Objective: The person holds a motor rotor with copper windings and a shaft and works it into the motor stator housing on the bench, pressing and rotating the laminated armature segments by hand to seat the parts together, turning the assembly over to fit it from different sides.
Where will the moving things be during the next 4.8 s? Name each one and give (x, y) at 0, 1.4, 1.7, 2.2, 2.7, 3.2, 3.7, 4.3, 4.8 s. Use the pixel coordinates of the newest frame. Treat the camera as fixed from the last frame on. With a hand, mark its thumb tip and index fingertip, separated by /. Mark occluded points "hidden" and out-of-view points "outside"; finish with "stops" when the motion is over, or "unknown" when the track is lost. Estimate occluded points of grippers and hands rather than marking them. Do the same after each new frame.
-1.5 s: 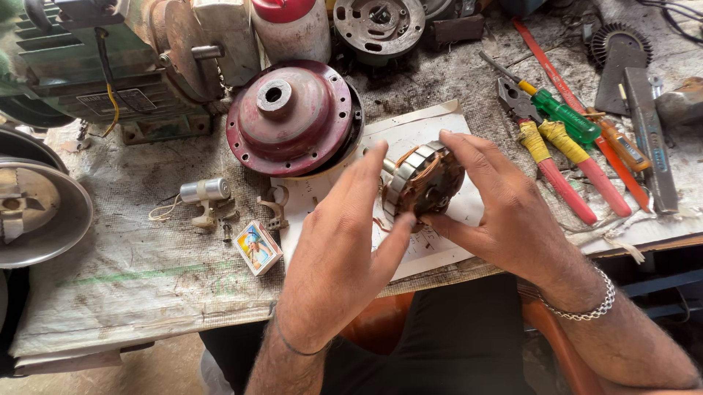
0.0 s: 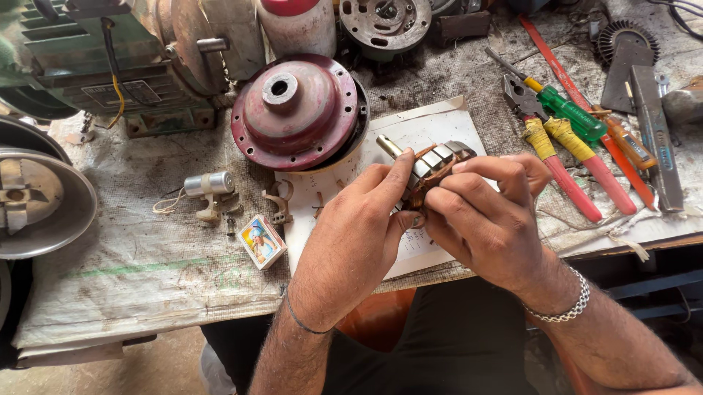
left hand: (411, 219)/(409, 151) (420, 192)/(400, 140) (429, 196)/(409, 144) (431, 195)/(411, 145) (420, 192)/(399, 142) (414, 187)/(394, 136) (404, 185)/(399, 134) (395, 192)/(394, 135) (421, 185)/(403, 138)
right hand: (421, 213)/(431, 200) (458, 189)/(465, 150) (451, 187)/(473, 155) (447, 190)/(474, 156) (449, 189)/(465, 151) (454, 184)/(460, 148) (453, 187)/(458, 148) (461, 188)/(454, 148) (451, 194)/(460, 152)

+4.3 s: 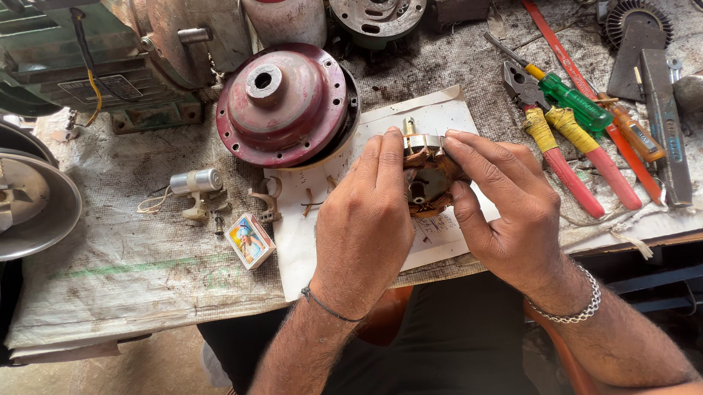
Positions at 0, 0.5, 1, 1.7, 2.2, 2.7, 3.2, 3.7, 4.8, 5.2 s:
left hand: (390, 186)/(388, 127) (417, 179)/(397, 130) (427, 177)/(402, 136) (401, 200)/(398, 128) (391, 201)/(390, 128) (382, 204)/(362, 152) (392, 201)/(369, 176) (403, 202)/(372, 176) (410, 189)/(374, 175) (392, 174)/(381, 146)
right hand: (459, 182)/(451, 140) (449, 188)/(457, 144) (454, 178)/(459, 143) (480, 186)/(475, 125) (475, 174)/(470, 130) (471, 171)/(469, 131) (477, 173)/(474, 129) (478, 174)/(473, 128) (473, 174)/(472, 127) (471, 174)/(471, 129)

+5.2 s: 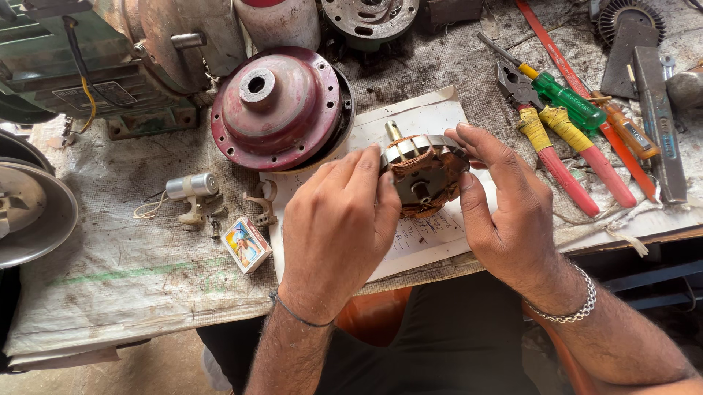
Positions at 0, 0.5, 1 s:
left hand: (387, 175)/(376, 147) (400, 189)/(393, 171) (400, 187)/(390, 179)

